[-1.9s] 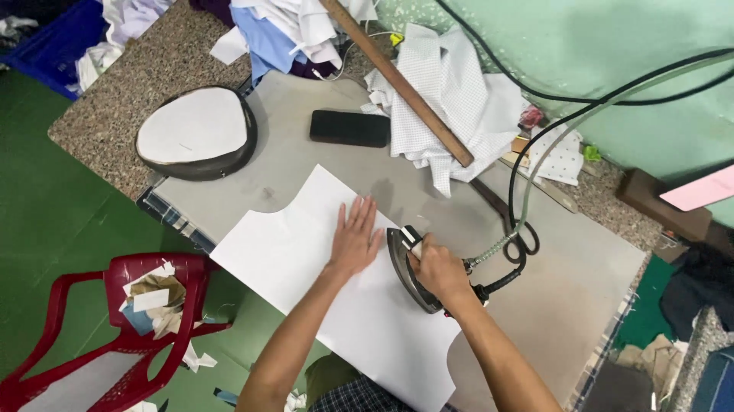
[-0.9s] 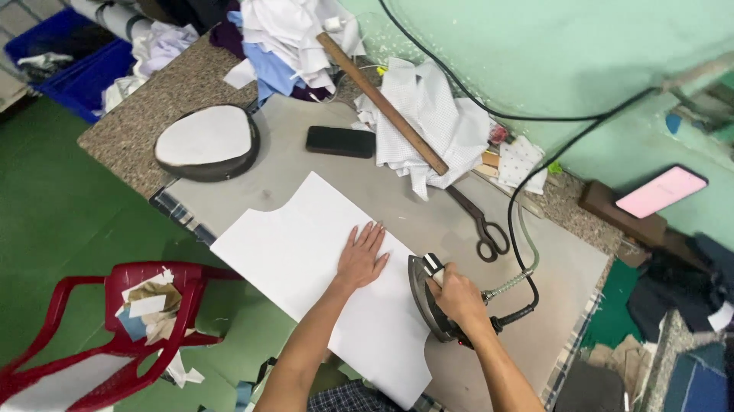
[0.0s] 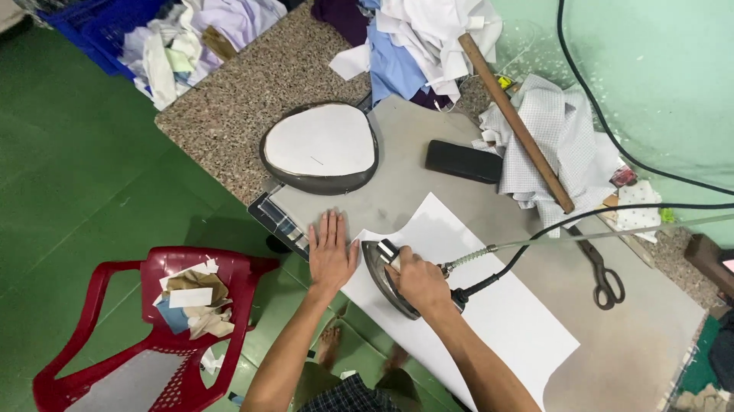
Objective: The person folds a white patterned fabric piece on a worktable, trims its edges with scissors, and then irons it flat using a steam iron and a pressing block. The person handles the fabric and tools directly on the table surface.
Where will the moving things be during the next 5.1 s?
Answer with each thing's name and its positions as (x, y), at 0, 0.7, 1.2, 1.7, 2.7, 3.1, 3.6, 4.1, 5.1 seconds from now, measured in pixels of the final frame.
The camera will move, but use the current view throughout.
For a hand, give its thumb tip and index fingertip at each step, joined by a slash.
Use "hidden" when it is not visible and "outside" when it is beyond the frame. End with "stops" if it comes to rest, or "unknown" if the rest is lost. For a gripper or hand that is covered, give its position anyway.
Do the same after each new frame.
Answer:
metal steam iron: (397, 278) (380, 229) (414, 301) (509, 379) (529, 394) stops
left hand: (358, 241)/(342, 216) (354, 243)/(332, 214) (387, 253)/(367, 222) (455, 298)/(445, 262) stops
right hand: (389, 269)/(406, 259) (378, 223)/(393, 214) (413, 282)/(429, 283) (515, 365)/(527, 372) (532, 375)/(543, 380) stops

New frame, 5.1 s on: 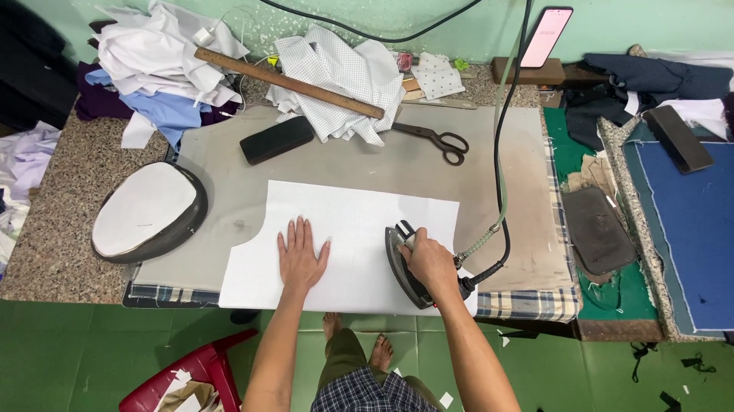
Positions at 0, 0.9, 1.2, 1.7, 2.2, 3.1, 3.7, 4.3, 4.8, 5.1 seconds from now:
metal steam iron: (412, 265) (355, 240) (335, 217) (344, 213) (407, 228) (419, 213) (425, 205) (428, 201) (398, 200) (377, 200)
black rectangular pressing block: (276, 140) (276, 140) (276, 140) (276, 140) (276, 140) (276, 140) (279, 150) (413, 275) (433, 262) (432, 265)
left hand: (329, 241)/(308, 223) (318, 237)/(300, 218) (316, 238)/(293, 216) (326, 217)/(311, 192) (360, 216)/(351, 193) (357, 216)/(349, 188) (286, 162)/(276, 139) (423, 286)/(417, 257) (445, 271)/(437, 248) (391, 250)/(368, 233)
right hand: (403, 250)/(418, 247) (341, 231)/(362, 219) (320, 201)/(343, 199) (338, 194)/(354, 197) (407, 208)/(423, 213) (424, 190)/(438, 201) (425, 186)/(442, 192) (419, 194)/(429, 185) (384, 194)/(394, 182) (362, 192)/(372, 181)

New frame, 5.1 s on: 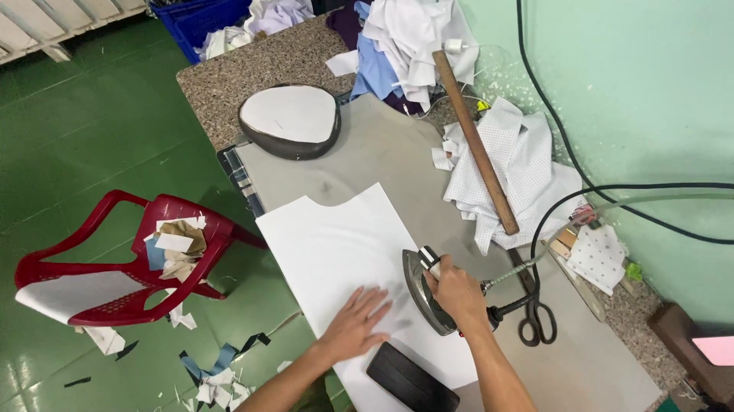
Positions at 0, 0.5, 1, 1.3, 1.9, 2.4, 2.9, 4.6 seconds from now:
metal steam iron: (430, 291) (413, 258) (403, 259) (367, 246) (361, 196) (423, 278) (437, 291) (397, 219)
black rectangular pressing block: (413, 381) (413, 381) (413, 381) (413, 381) (413, 381) (413, 381) (413, 381) (398, 360)
left hand: (393, 341)/(394, 305) (383, 228)/(378, 207) (361, 209)/(359, 187) (322, 218)/(309, 191) (317, 215)/(303, 191) (383, 224)/(386, 197) (382, 208)/(388, 189) (404, 381)/(425, 368)
right hand: (427, 273)/(444, 274) (413, 244)/(428, 240) (399, 250)/(419, 242) (359, 247)/(379, 233) (355, 182)/(376, 180) (419, 262)/(441, 265) (435, 280)/(457, 288) (387, 194)/(406, 196)

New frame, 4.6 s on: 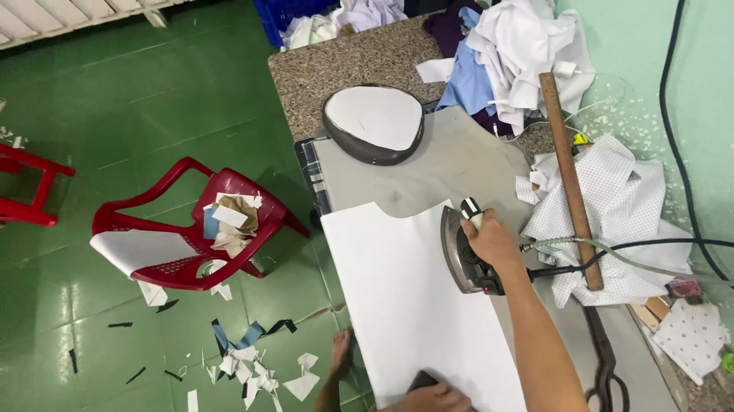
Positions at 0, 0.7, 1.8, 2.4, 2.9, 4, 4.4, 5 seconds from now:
metal steam iron: (469, 250) (487, 360) (438, 236) (440, 230) (443, 230) (441, 229) (441, 227) (445, 241)
black rectangular pressing block: (438, 395) (389, 291) (360, 239) (369, 260) (436, 338) (431, 333) stops
left hand: outside (408, 314)/(408, 286) (371, 243)/(365, 216) (377, 269)/(384, 243) (436, 336)/(449, 304) (392, 247)/(378, 217) stops
right hand: (465, 221)/(484, 227) (486, 334)/(502, 337) (443, 221)/(457, 217) (448, 217)/(461, 210) (433, 206)/(455, 207) (436, 208)/(454, 205) (438, 207)/(454, 206) (439, 217)/(457, 218)

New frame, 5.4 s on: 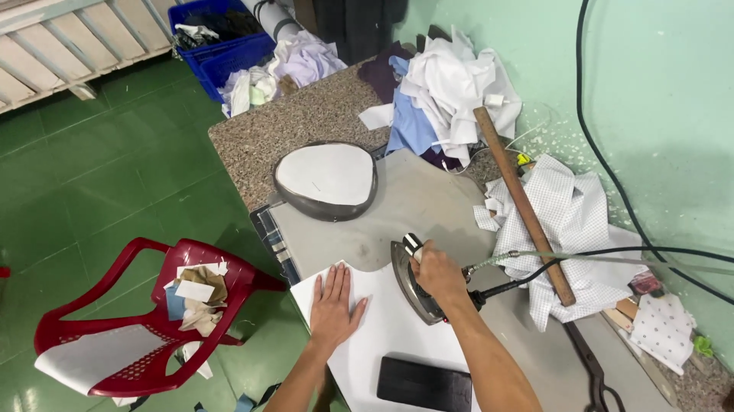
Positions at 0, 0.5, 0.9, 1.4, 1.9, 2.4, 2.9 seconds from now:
metal steam iron: (420, 282) (417, 266) (414, 258) stops
right hand: (413, 261)/(428, 258) (410, 244)/(426, 242) (408, 238)/(424, 237) stops

